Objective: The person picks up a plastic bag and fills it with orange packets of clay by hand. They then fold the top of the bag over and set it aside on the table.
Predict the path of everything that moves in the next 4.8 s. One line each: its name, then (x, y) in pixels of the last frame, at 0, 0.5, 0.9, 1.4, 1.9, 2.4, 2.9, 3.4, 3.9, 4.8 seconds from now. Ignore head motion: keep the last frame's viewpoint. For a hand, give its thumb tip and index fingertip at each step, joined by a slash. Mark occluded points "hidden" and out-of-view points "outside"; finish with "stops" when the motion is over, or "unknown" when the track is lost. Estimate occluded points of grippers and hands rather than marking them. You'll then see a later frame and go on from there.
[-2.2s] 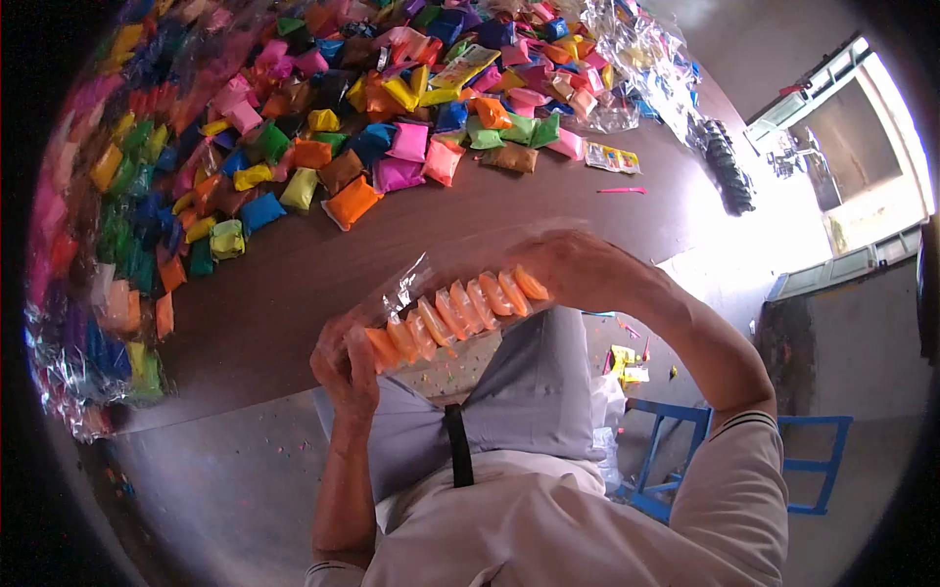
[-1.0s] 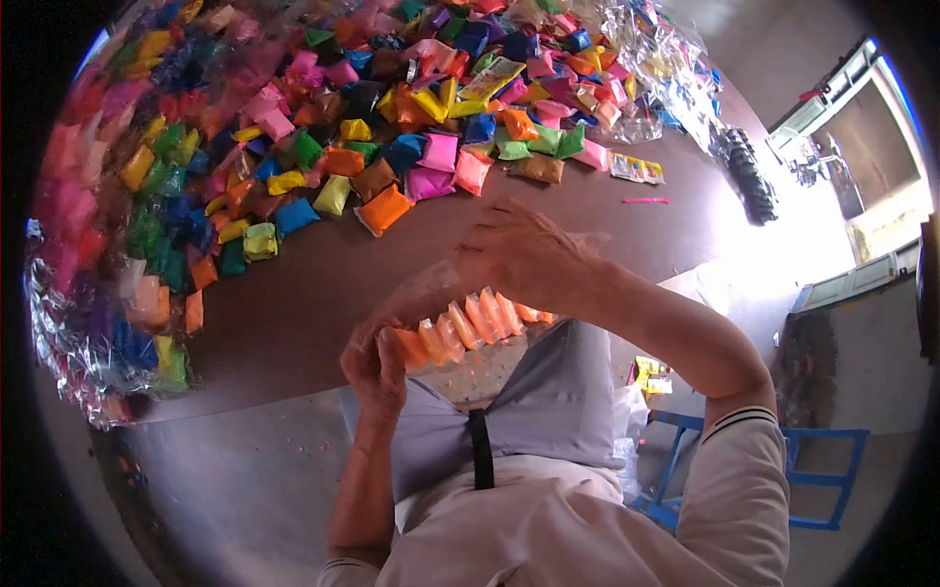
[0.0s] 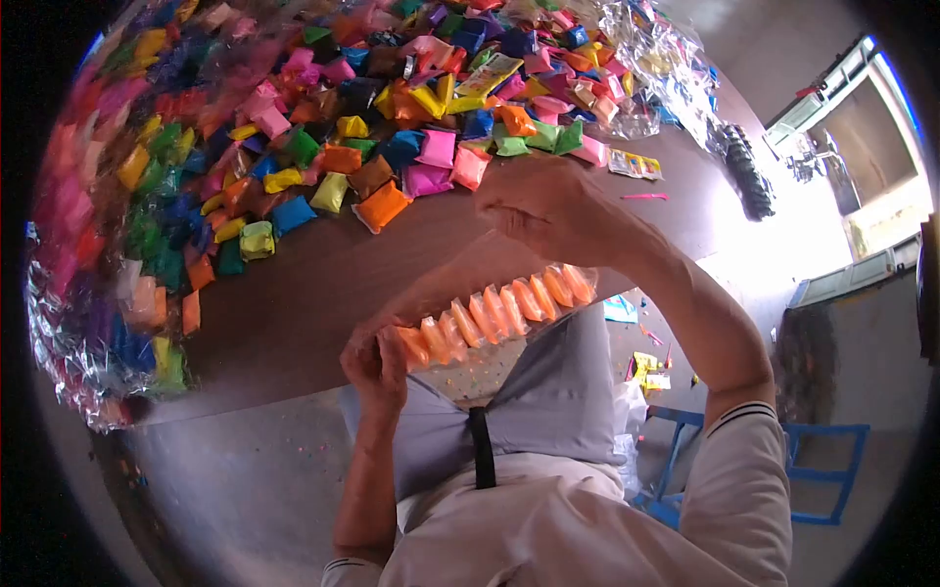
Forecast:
clear bag of orange clay packets: (488, 311) (487, 312) (489, 309) (495, 300) (455, 307) (467, 305) (476, 300) (471, 301) (488, 295) (486, 298)
left hand: (387, 329)/(398, 327) (385, 326)/(398, 329) (389, 318)/(401, 327) (385, 306)/(399, 316) (355, 273)/(366, 282) (394, 275)/(386, 276) (435, 281)/(422, 276) (432, 283)/(422, 277) (434, 279)/(419, 287) (433, 277)/(418, 289)
right hand: (497, 218)/(491, 208) (527, 349)/(493, 284) (530, 342)/(498, 273) (465, 352)/(435, 306) (430, 312)/(416, 296) (433, 301)/(441, 291) (439, 300)/(441, 290) (438, 302)/(435, 289) (506, 271)/(507, 230) (542, 275)/(543, 264)

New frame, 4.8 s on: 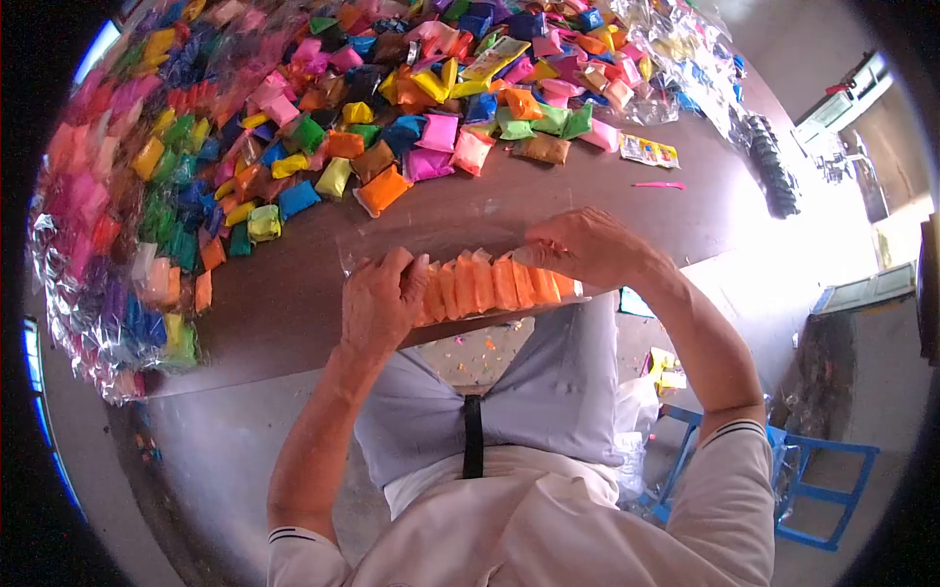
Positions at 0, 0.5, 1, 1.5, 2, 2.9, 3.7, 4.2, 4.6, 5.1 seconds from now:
left hand: (423, 262)/(407, 273) (421, 261)/(406, 273) (424, 263)/(407, 275) (424, 266)/(406, 277) (423, 268)/(408, 277) (426, 270)/(415, 270) (428, 301)/(418, 278) (420, 275)/(411, 276) stops
right hand: (533, 263)/(538, 251) (553, 241)/(548, 237) (554, 256)/(543, 247) (507, 245)/(507, 229) (483, 271)/(478, 249) (489, 286)/(478, 252) (475, 279)/(475, 263) (522, 272)/(515, 251) (559, 263)/(557, 246) (555, 244)/(547, 229)

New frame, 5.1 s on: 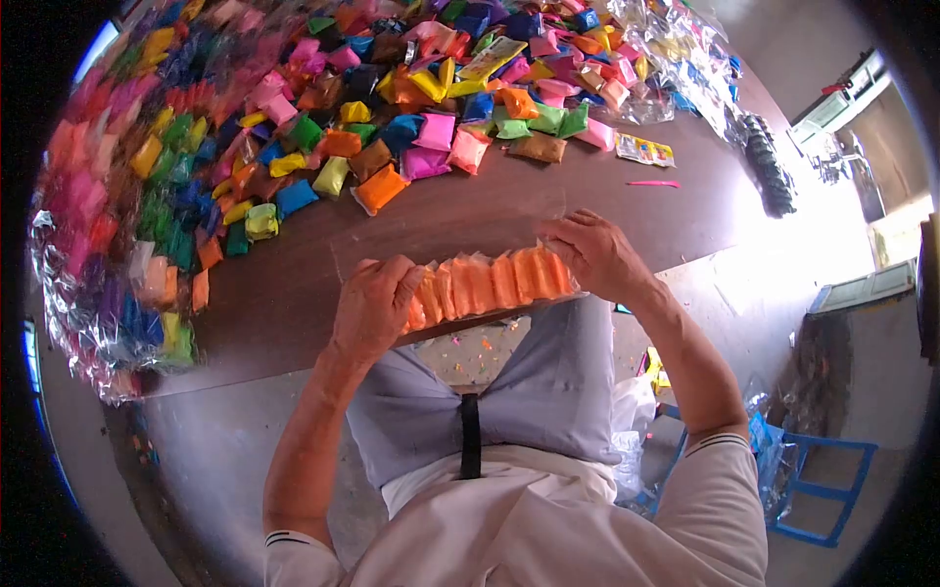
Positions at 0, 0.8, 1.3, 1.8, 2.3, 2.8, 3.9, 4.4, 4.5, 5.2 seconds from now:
left hand: (421, 273)/(406, 279) (425, 300)/(407, 279) (425, 267)/(423, 263) (423, 281)/(418, 278) (410, 284)/(409, 277) (305, 270)/(328, 304) (333, 285)/(338, 304) (343, 301)/(340, 301) stops
right hand: (551, 241)/(543, 226) (444, 222)/(443, 213) (445, 242)/(450, 238) (461, 272)/(466, 267) (474, 295)/(470, 288) (474, 298)/(470, 291) (469, 303)/(466, 287) (482, 309)/(470, 284) (486, 303)/(475, 286) (567, 222)/(568, 234)

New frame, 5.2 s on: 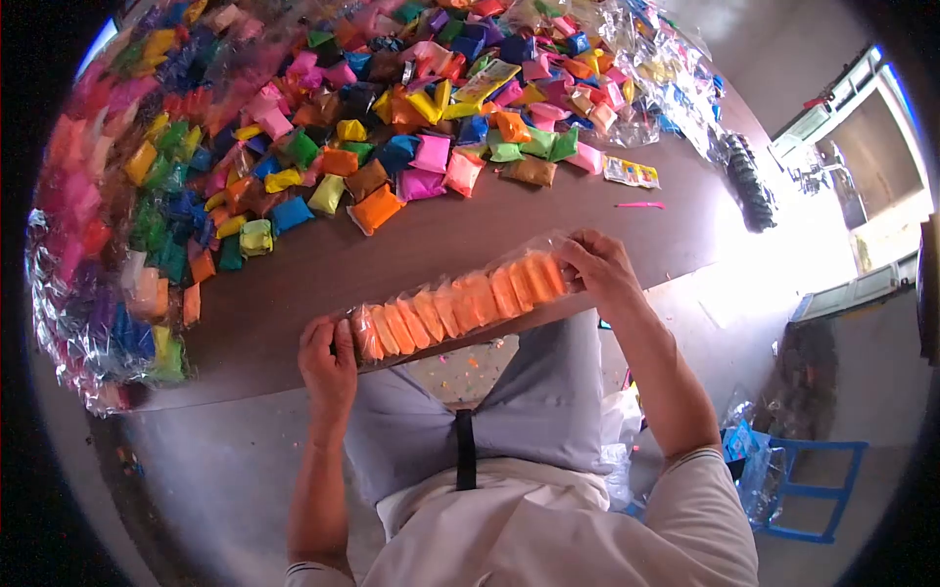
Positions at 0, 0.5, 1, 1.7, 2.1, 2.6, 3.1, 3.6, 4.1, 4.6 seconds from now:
clear bag of orange clay packets: (461, 302) (464, 302) (462, 303) (458, 306) (459, 305) (460, 287) (477, 260) (472, 252) (477, 295) (479, 297)
left hand: (342, 324)/(338, 323) (343, 323)/(339, 325) (347, 325)/(340, 326) (348, 325)/(342, 332) (345, 323)/(340, 331) (317, 317)/(327, 333) (328, 319)/(332, 330) (327, 318)/(335, 329) (350, 313)/(342, 319) (363, 323)/(349, 324)
right hand: (560, 244)/(561, 256) (558, 254)/(559, 261) (563, 267)/(582, 232) (502, 324)/(503, 269) (486, 339)/(486, 283) (485, 304)/(485, 277) (487, 227)/(494, 222) (455, 281)/(451, 228) (465, 327)/(452, 277) (469, 331)/(455, 277)

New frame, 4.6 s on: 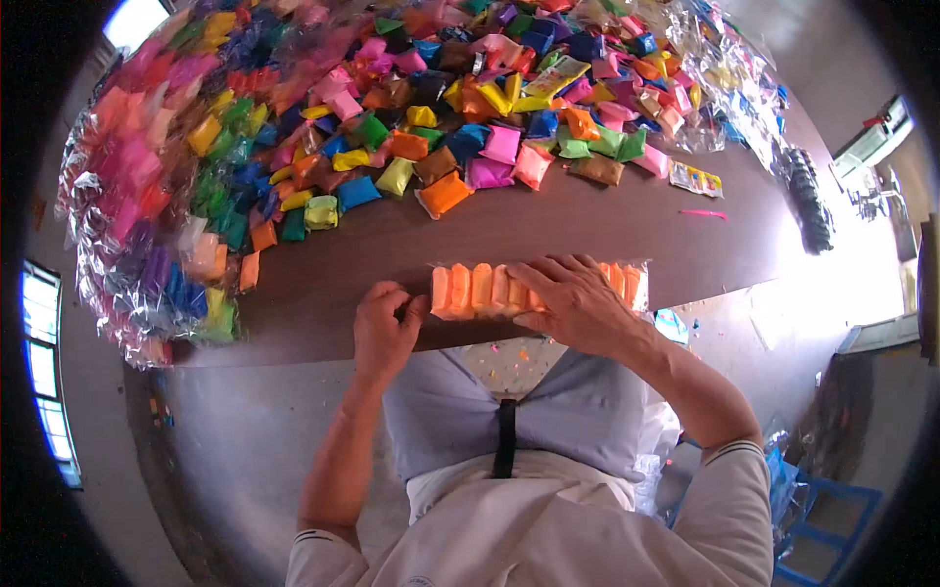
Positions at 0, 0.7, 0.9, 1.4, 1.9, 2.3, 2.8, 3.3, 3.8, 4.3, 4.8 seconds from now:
clear bag of orange clay packets: (539, 289) (543, 291) (543, 291) (546, 291) (564, 290) (683, 284) (791, 256) (794, 251) (801, 254) (808, 259) (815, 257)
pink plastic clay tool: (703, 214) (703, 214) (703, 214) (703, 214) (703, 214) (703, 214) (703, 214) (703, 214) (703, 214) (703, 214) (753, 203)
left hand: (422, 303)/(408, 303) (422, 304)/(408, 304) (420, 298)/(406, 302) (409, 299)/(399, 301) (423, 285)/(417, 292) (612, 217)/(599, 219) (659, 170)/(646, 189) (579, 243)/(568, 249) (585, 249)/(573, 252) (758, 232)/(750, 226) (758, 226)/(756, 215)
right hand: (526, 321)/(517, 267) (622, 244)/(617, 221) (689, 241)/(676, 248) (651, 298)/(625, 328) (650, 311)/(636, 331) (730, 352)/(718, 350) (795, 325)/(780, 323) (791, 309)/(783, 307) (799, 313)/(794, 308) (806, 319)/(799, 315) (815, 320)/(806, 318)

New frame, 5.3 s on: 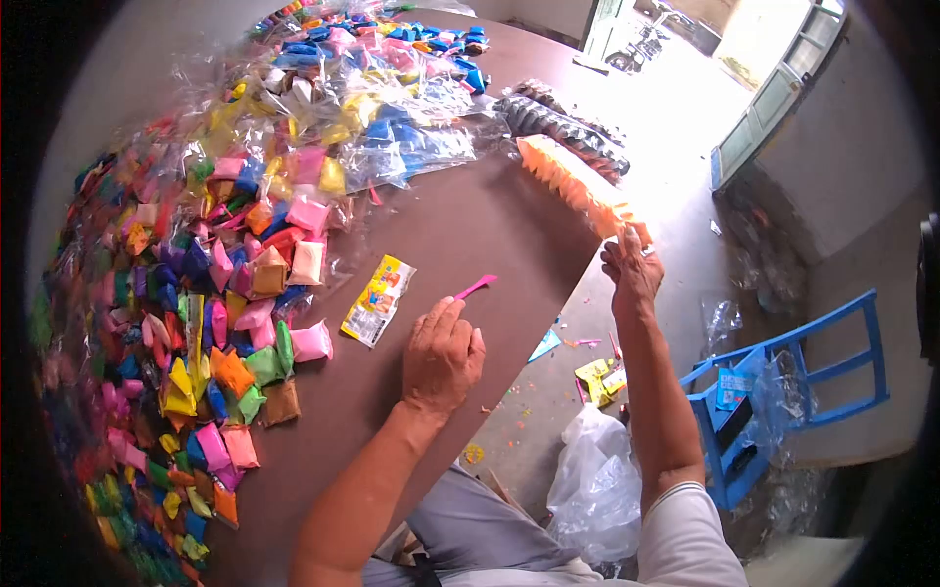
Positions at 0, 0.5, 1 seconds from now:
clear bag of orange clay packets: (583, 188) (546, 164) (541, 157)
right hand: (630, 228)/(622, 230) (596, 192)/(589, 197) (602, 216)/(608, 220)

